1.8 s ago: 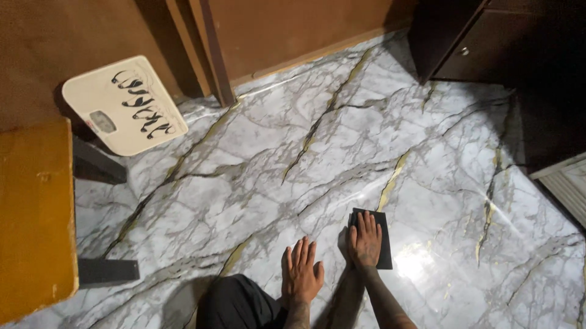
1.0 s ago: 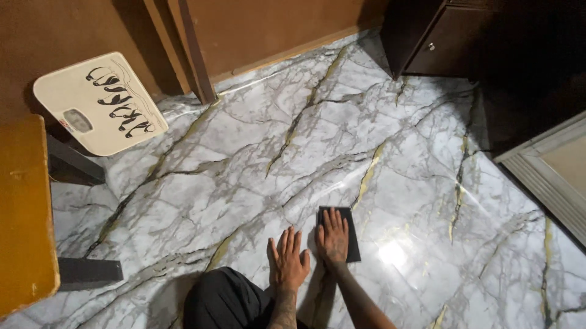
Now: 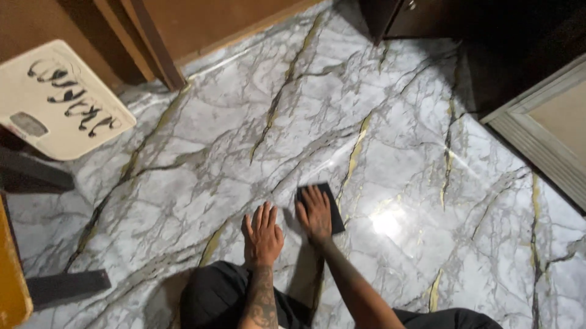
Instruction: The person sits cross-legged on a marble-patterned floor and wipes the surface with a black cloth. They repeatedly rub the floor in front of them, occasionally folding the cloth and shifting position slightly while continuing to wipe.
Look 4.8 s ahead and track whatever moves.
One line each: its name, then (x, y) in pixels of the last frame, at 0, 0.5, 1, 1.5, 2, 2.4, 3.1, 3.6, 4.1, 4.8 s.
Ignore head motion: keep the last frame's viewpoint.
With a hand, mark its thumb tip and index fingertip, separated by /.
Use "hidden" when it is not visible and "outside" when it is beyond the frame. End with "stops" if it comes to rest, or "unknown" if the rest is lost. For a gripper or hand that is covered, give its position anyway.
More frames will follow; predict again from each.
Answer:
folded black cloth: (321, 209) (309, 251) (300, 246) (297, 212) (307, 224) (319, 240) (320, 217) (323, 194) (334, 203) (352, 189)
left hand: (276, 224)/(276, 207) (274, 221)/(266, 205) (272, 219)/(263, 206) (265, 215)/(258, 203) (267, 215)/(258, 201) (267, 217)/(259, 202) (267, 215)/(258, 203) (267, 213)/(257, 201) (273, 214)/(259, 202) (277, 216)/(261, 201)
right hand: (297, 204)/(301, 191) (293, 247)/(290, 230) (282, 246)/(278, 227) (280, 212)/(277, 194) (291, 226)/(292, 207) (304, 241)/(307, 222) (304, 213)/(309, 196) (310, 188)/(313, 172) (322, 198)/(325, 182) (340, 184)/(343, 168)

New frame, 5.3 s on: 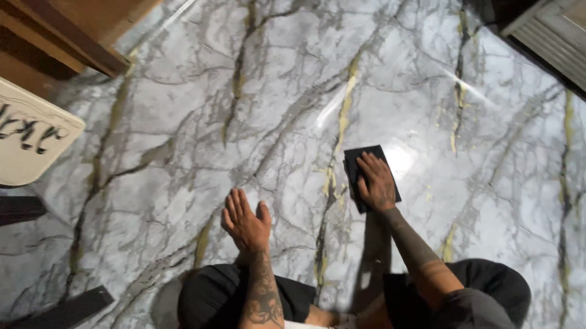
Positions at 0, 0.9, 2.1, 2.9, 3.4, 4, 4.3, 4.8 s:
folded black cloth: (372, 177) (427, 217) (312, 241) (290, 223) (282, 173) (301, 171) (292, 199) (340, 101)
right hand: (359, 177)/(356, 159) (415, 209)/(428, 191) (301, 262)/(288, 240) (271, 234)/(263, 213) (265, 182)/(256, 163) (280, 174)/(282, 152) (272, 211)/(267, 191) (323, 97)/(330, 79)

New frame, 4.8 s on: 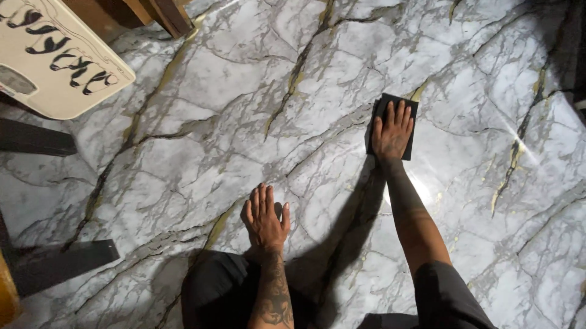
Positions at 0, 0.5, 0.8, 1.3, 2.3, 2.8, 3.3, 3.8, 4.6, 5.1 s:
folded black cloth: (393, 126) (476, 185) (485, 241) (403, 259) (401, 261) (405, 251) (396, 257) (387, 263) (396, 265) (359, 260)
left hand: (288, 203)/(270, 188) (288, 202)/(271, 187) (292, 204)/(274, 188) (290, 205)/(272, 184) (314, 257)/(292, 219) (313, 254)/(292, 217) stops
right hand: (377, 118)/(390, 101) (464, 171)/(486, 165) (477, 224)/(501, 226) (378, 246)/(402, 234) (377, 255)/(393, 234) (400, 244)/(410, 225) (378, 258)/(383, 252) (371, 272)/(381, 268) (373, 252)/(391, 239) (353, 260)/(361, 246)

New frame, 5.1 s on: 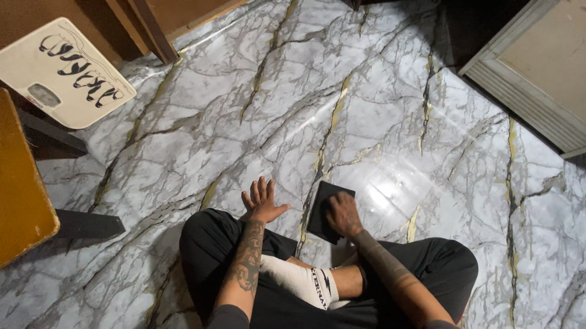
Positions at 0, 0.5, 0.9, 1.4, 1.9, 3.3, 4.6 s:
folded black cloth: (331, 212) (338, 203) (340, 181) (345, 181) (338, 196) (330, 154) (324, 207)
left hand: (289, 207)/(271, 182) (293, 207)/(275, 179) (302, 198)/(286, 172) (300, 187)/(294, 174) (296, 183)/(293, 172) (293, 178)/(294, 170) (291, 175)/(290, 166)
right hand: (326, 213)/(329, 200) (318, 198)/(321, 186) (322, 174)/(327, 159) (335, 178)/(339, 164) (328, 193)/(334, 181) (324, 154)/(328, 137) (311, 212)/(318, 198)

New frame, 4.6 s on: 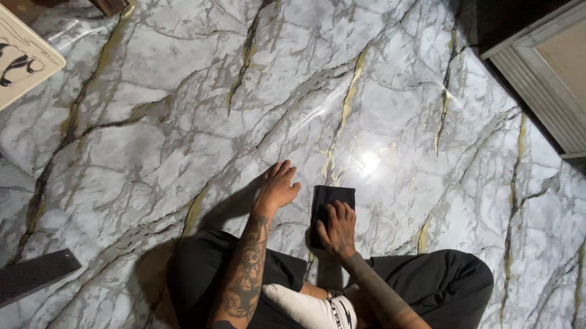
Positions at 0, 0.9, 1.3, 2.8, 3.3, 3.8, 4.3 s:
folded black cloth: (333, 217) (324, 199) (317, 149) (264, 193) (291, 209) (326, 220) (335, 253)
left hand: (299, 184)/(294, 168) (298, 179)/(292, 164) (269, 166)/(259, 152) (219, 161)/(209, 146) (226, 163)/(216, 149) (247, 165)/(237, 152) (249, 164)/(246, 154)
right hand: (318, 223)/(327, 205) (306, 198)/(312, 177) (302, 147)/(307, 126) (247, 202)/(244, 177) (280, 221)/(272, 201) (310, 227)/(309, 205) (315, 258)/(329, 232)

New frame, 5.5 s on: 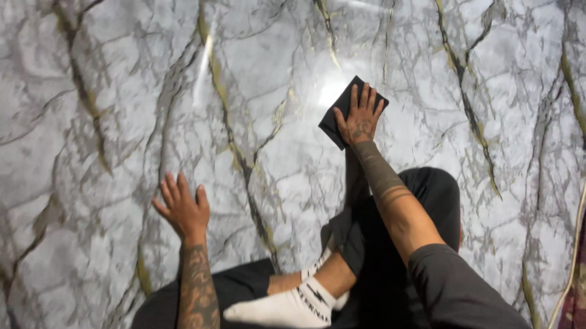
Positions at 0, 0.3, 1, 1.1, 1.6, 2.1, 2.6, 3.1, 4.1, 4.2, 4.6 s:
folded black cloth: (353, 112) (340, 66) (222, 92) (212, 124) (209, 232) (327, 152) (311, 165) (289, 209) (200, 194) (199, 162) (226, 207)
left hand: (202, 188)/(180, 174) (205, 172)/(180, 160) (199, 170)/(177, 158) (186, 166)/(161, 155) (181, 213)/(165, 199) (192, 225)/(159, 223) (177, 212)/(144, 218) (169, 212)/(139, 216) (159, 219)/(145, 216) (160, 217)/(145, 216) (156, 220)/(142, 217)
right hand: (333, 109)/(355, 86) (320, 67)/(334, 37) (209, 116)/(196, 76) (199, 149)/(184, 108) (200, 262)/(184, 229) (325, 144)/(346, 124) (289, 173)/(302, 142) (286, 242)/(263, 205) (193, 220)/(171, 186) (189, 180)/(174, 147) (225, 232)/(212, 216)

